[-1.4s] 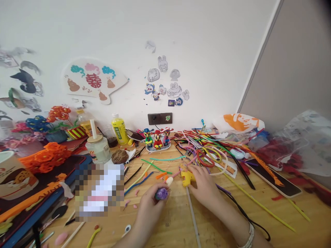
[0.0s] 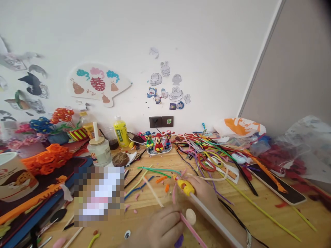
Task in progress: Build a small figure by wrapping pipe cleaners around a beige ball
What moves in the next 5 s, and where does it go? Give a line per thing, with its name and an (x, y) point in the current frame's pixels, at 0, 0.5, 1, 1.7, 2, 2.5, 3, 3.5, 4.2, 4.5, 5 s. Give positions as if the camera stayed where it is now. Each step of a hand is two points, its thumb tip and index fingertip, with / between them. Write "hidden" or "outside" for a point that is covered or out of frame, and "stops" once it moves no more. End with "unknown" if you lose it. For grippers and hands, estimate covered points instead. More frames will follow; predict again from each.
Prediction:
yellow hot glue gun: (185, 186) (207, 168) (188, 190) (196, 178) (197, 178) (197, 179) (198, 179) (198, 179) (199, 179) (198, 181) (197, 183)
coiled beige pipe cleaner: (190, 216) (170, 193) (169, 189) (168, 183) (168, 183) (168, 183) (168, 183) (169, 183) (165, 179) (164, 179) (167, 182)
purple and teal pipe cleaner figure: (179, 240) (164, 207) (164, 205) (164, 202) (164, 203) (164, 203) (164, 204) (165, 205) (162, 200) (162, 200) (165, 204)
pink pipe cleaner: (189, 227) (164, 188) (159, 165) stops
left hand: (179, 228)/(192, 224) (165, 198)/(169, 200) (161, 200)/(169, 201) (161, 197)/(166, 192) (161, 199)/(166, 193) (162, 198)/(167, 193) (161, 198)/(166, 194) (161, 198)/(167, 194) (159, 196)/(164, 190) (159, 196)/(164, 190) (162, 198)/(166, 194)
right hand: (186, 189)/(184, 184) (201, 170)/(197, 176) (190, 190)/(177, 193) (194, 180)/(196, 194) (193, 180)/(199, 195) (193, 181)/(200, 194) (195, 180)/(193, 193) (193, 181)/(198, 192) (194, 182)/(194, 185) (193, 184)/(193, 184) (193, 186)/(192, 185)

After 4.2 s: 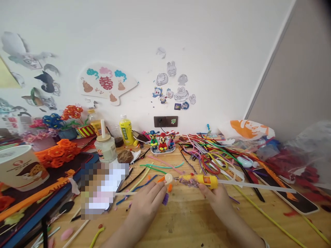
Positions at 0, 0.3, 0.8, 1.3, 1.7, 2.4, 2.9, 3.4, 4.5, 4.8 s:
coiled beige pipe cleaner: (169, 178) (168, 178) (171, 181) (172, 182) (170, 180) (169, 179) (169, 179) (173, 184) (169, 180) (170, 181)
purple and teal pipe cleaner figure: (165, 199) (165, 199) (169, 203) (170, 206) (168, 202) (167, 202) (167, 202) (171, 208) (167, 203) (166, 204)
left hand: (163, 194)/(167, 189) (163, 194)/(167, 189) (166, 197)/(169, 193) (167, 199)/(170, 195) (165, 197)/(168, 193) (164, 196)/(168, 192) (163, 196)/(167, 191) (170, 200)/(171, 197) (164, 197)/(168, 192) (164, 198)/(168, 194)

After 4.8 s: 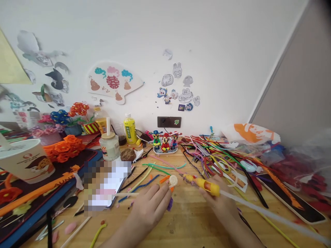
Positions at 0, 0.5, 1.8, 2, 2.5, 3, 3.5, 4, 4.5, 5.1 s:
yellow hot glue gun: (205, 185) (197, 184) stops
coiled beige pipe cleaner: (173, 180) (177, 183) (197, 179) (190, 185) (184, 194) (184, 193) (183, 194) (181, 196) stops
purple and teal pipe cleaner figure: (170, 204) (169, 209) (171, 196) (173, 195) (177, 199) (177, 199) (176, 199) (175, 200) stops
left hand: (167, 197)/(171, 194) (166, 200)/(174, 197) (172, 202)/(176, 195) (174, 201)/(177, 188) (178, 204)/(180, 203) (178, 204)/(181, 202) (178, 204)/(180, 201) (177, 204)/(179, 204) stops
right hand: (200, 186)/(204, 191) (208, 190)/(200, 180) (200, 186)/(198, 191) (196, 191)/(193, 195) (195, 198)/(187, 197) (194, 197)/(188, 200) (192, 202)/(180, 190) (191, 203)/(180, 192) (189, 203)/(178, 190) (188, 206)/(176, 190)

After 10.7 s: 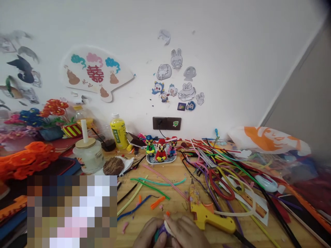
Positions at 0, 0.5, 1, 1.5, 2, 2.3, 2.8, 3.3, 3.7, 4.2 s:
purple and teal pipe cleaner figure: hidden (161, 233) (160, 234) (160, 234) (160, 233) (161, 233) (160, 236) (168, 242) (166, 240) (167, 239)
right hand: (172, 238)/(161, 216) (172, 244)/(162, 218) (173, 241)/(162, 216) (174, 243)/(163, 220) (180, 240)/(165, 218) (179, 241)/(165, 216) (173, 245)/(161, 223) (171, 247)/(163, 223) (172, 242)/(166, 222) (174, 240)/(167, 221)

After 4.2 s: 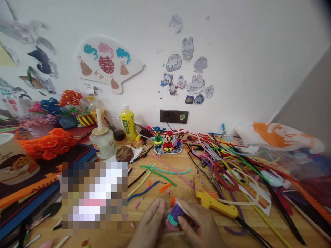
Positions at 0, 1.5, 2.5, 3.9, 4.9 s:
coiled beige pipe cleaner: (180, 205) (175, 203) (174, 201) (180, 209) (176, 210)
left hand: (168, 202)/(163, 215) (168, 209)/(171, 209) (174, 215)/(178, 211) (175, 221)/(179, 212) (177, 213)/(180, 211)
right hand: (181, 217)/(175, 202) (178, 227)/(172, 201) (180, 222)/(175, 198) (183, 215)/(176, 203) (178, 216)/(172, 205)

